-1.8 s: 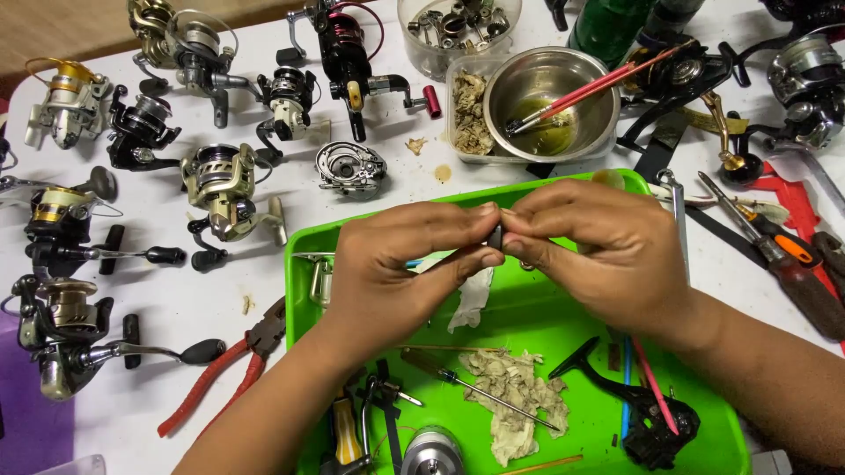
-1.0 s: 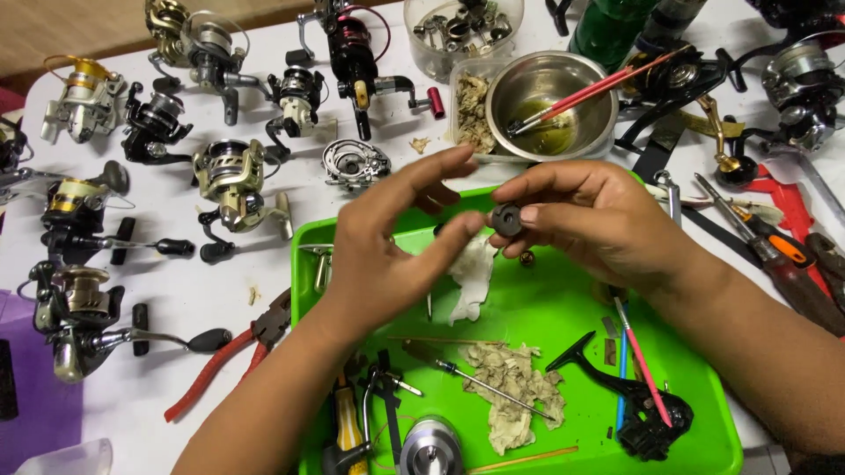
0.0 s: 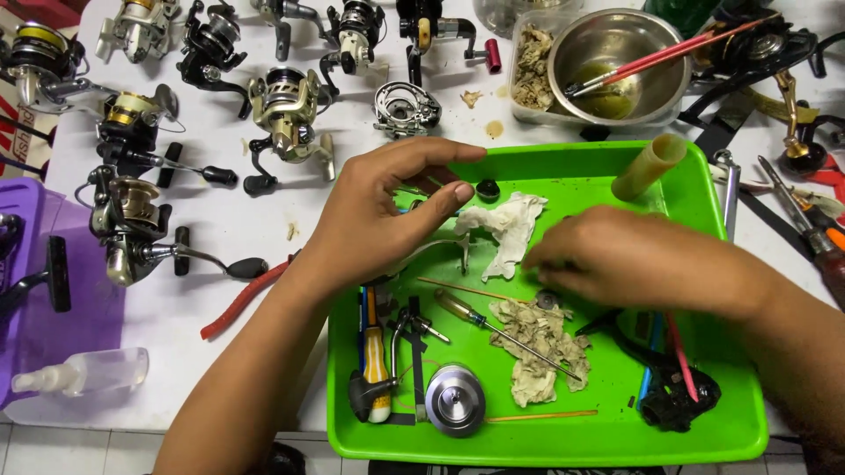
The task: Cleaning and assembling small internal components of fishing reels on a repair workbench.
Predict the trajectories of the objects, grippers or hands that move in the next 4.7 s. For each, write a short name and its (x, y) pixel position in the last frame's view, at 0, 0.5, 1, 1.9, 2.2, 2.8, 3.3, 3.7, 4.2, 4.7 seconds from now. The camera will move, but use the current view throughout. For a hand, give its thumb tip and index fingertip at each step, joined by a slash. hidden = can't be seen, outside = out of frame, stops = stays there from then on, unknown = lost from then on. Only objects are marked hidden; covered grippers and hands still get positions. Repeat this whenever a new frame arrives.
stack of dark drag washers: hidden hidden (522, 218) (522, 218) (522, 218) (522, 218) (522, 218) (529, 207) (538, 189) (555, 158)
white tissue: (506, 230) (502, 240) (492, 238) (498, 250) (503, 255) (509, 306) (499, 321) (480, 312) stops
stained crumpled paper towel: (539, 346) (539, 346) (539, 346) (512, 388) (533, 367) stops
small thin screwdriver: (506, 335) (506, 335) (506, 335) (476, 349) stops
left hand: (468, 188)/(481, 159) (485, 193)/(498, 162) (481, 250)/(501, 224) (470, 243)/(479, 247) (471, 247)/(488, 252) (479, 304)/(519, 304) (495, 298)/(515, 285) (510, 169)/(521, 159) (520, 114)/(530, 79) (546, 173)/(565, 153)
right hand: (541, 285)/(523, 278) (516, 228)/(517, 219) (553, 251)/(526, 224) (521, 389)/(533, 383) (577, 308)/(539, 306) (820, 69)/(772, 57) (569, 219)/(538, 198) (540, 227)/(529, 223) (546, 201)/(529, 181) (557, 179)/(557, 141)

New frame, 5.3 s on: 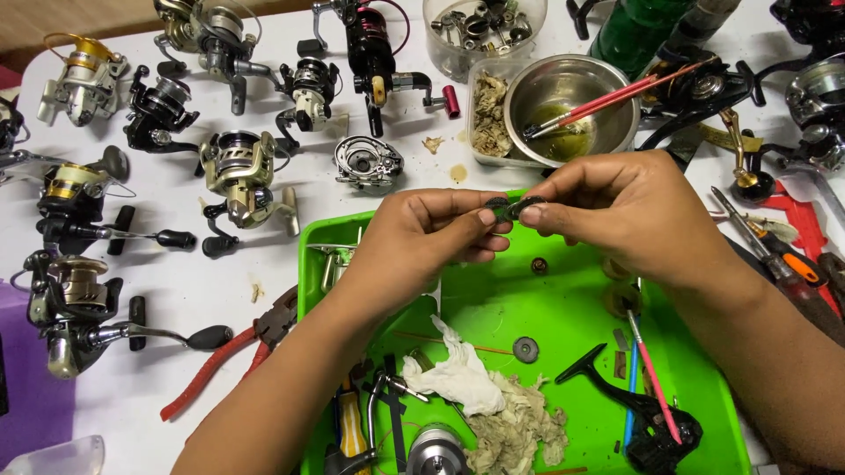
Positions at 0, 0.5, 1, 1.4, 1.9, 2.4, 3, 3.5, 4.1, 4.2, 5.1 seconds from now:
left hand: (491, 216)/(508, 208) (503, 230)/(510, 222) (493, 228)/(503, 213) (496, 228)/(508, 213) (497, 229)/(509, 215) (488, 218)/(507, 212) (502, 237)/(509, 221) (490, 218)/(503, 220) (487, 215)/(500, 219) (486, 216)/(500, 216) (492, 221)/(505, 217)
right hand: (525, 219)/(525, 205) (518, 211)/(516, 192) (523, 211)/(517, 185) (515, 218)/(513, 192) (513, 230)/(508, 192) (520, 216)/(514, 189) (515, 225)/(510, 194) (507, 231)/(502, 194) (508, 232)/(514, 210) (512, 229)/(517, 210) (515, 218)/(515, 202)

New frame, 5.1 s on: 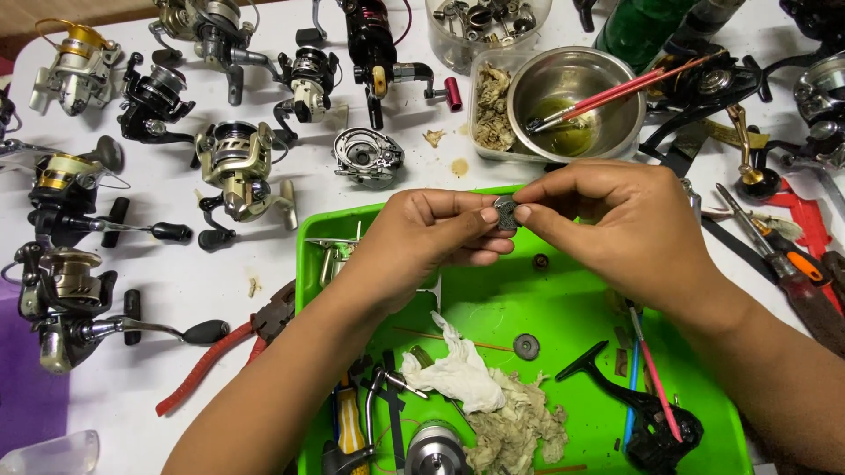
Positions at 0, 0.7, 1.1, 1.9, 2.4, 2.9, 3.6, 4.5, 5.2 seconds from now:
stack of dark drag washers: (506, 212) (505, 212) (508, 211) (502, 220) (506, 235) (508, 236) (495, 222) (499, 223) (493, 230)
left hand: (494, 216)/(507, 212) (495, 222)/(507, 209) (498, 225)/(508, 214) (500, 228)/(507, 213) (504, 238)/(514, 227) (509, 241)/(518, 232) (492, 220)/(497, 217) (495, 222)/(503, 219) (494, 233)/(486, 171)
right hand: (518, 213)/(518, 197) (520, 221)/(516, 184) (521, 217)/(517, 178) (528, 203)/(521, 180) (525, 223)/(518, 177) (524, 228)/(512, 178) (571, 200)/(533, 178) (495, 229)/(509, 207) (493, 235)/(500, 214)

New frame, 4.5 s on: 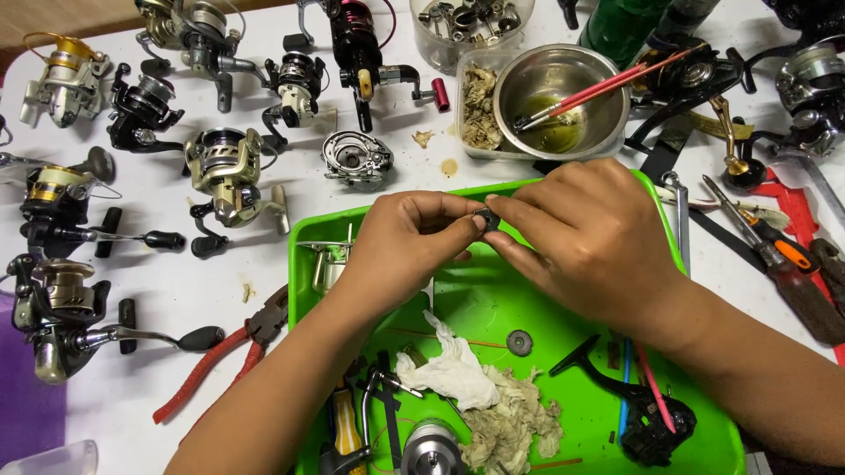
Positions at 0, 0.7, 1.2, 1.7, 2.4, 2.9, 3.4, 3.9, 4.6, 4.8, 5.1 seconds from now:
stack of dark drag washers: (487, 220) (482, 227) (502, 234) (495, 262) stops
stained crumpled paper towel: (510, 418) (510, 418) (510, 418) (510, 418) (510, 418) (510, 418) (510, 418) (499, 426) (516, 447) (477, 417) (412, 336)
left hand: (483, 219)/(492, 216) (482, 230)/(473, 170) (451, 182)/(443, 127) (389, 147)/(411, 104) (312, 150)/(374, 67) (273, 154)/(341, 54) (138, 220)/(253, 77) (158, 299)/(274, 160) (253, 314)/(371, 176) (258, 315)/(387, 163) (238, 307)/(353, 125)
right hand: (482, 226)/(495, 204) (481, 233)/(486, 211) (501, 248)/(500, 221) (499, 277)/(495, 254) (764, 95)/(774, 51) outside (708, 232)/(680, 180) (529, 421)/(534, 384) (567, 456)/(521, 444) (535, 419)/(499, 401) (443, 329)/(437, 286)

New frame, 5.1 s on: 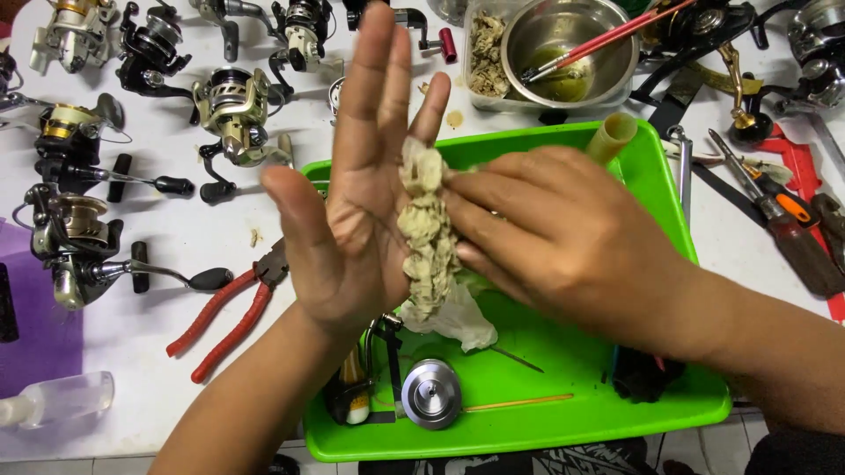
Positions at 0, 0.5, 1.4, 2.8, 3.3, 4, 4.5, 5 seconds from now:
stained crumpled paper towel: (426, 235) (472, 212) (479, 127) (459, 188) (553, 347) (568, 376) stops
left hand: (266, 181)/(373, 23) (311, 211)/(368, 12) (507, 183)/(477, 3) (416, 195)/(491, 140) (522, 353)/(566, 336) (542, 417)/(595, 376) (383, 139)/(397, 101) (285, 150)/(281, 119)
right hand: (454, 241)/(450, 201) (494, 188)/(481, 183) (463, 144)/(514, 163) (510, 184)/(488, 151) (560, 198)/(535, 167) (553, 198)/(524, 171) (520, 203)/(495, 191) (487, 169)/(462, 151)

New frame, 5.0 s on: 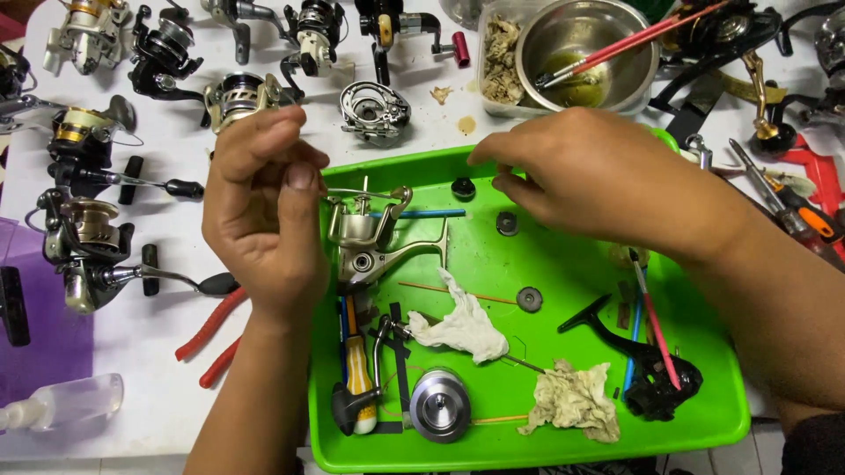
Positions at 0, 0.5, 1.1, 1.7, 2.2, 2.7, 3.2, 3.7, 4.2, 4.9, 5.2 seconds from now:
stack of dark drag washers: (507, 223) (507, 223) (507, 223) (507, 223) (507, 223) (505, 226) (504, 225) (509, 226) (545, 216) (547, 219) (540, 192)
white tissue: (461, 326) (461, 326) (461, 326) (470, 327) (410, 328) stops
silver reel spool: (440, 405) (440, 405) (440, 405) (440, 405) (440, 405) (440, 411) (448, 396) (472, 257) (488, 258) (505, 243) (505, 240)
left hand: (296, 166)/(292, 135) (311, 183)/(317, 161) (455, 302)/(476, 281) (445, 331)/(463, 324) (384, 363)/(417, 309) (421, 445)/(456, 385) (446, 421)/(460, 367) (467, 299)/(475, 223) (482, 296)/(490, 229) (500, 281)/(509, 218) (506, 205)/(508, 155)
right hand: (500, 182)/(475, 162) (485, 199)/(482, 190) (542, 259)/(516, 234) (567, 261)/(532, 238) (527, 228)/(498, 211) (522, 235)/(505, 221) (514, 230)/(510, 220) (516, 238)/(520, 213) (559, 228)/(542, 208) (563, 231)/(530, 211) (547, 212)/(537, 176)

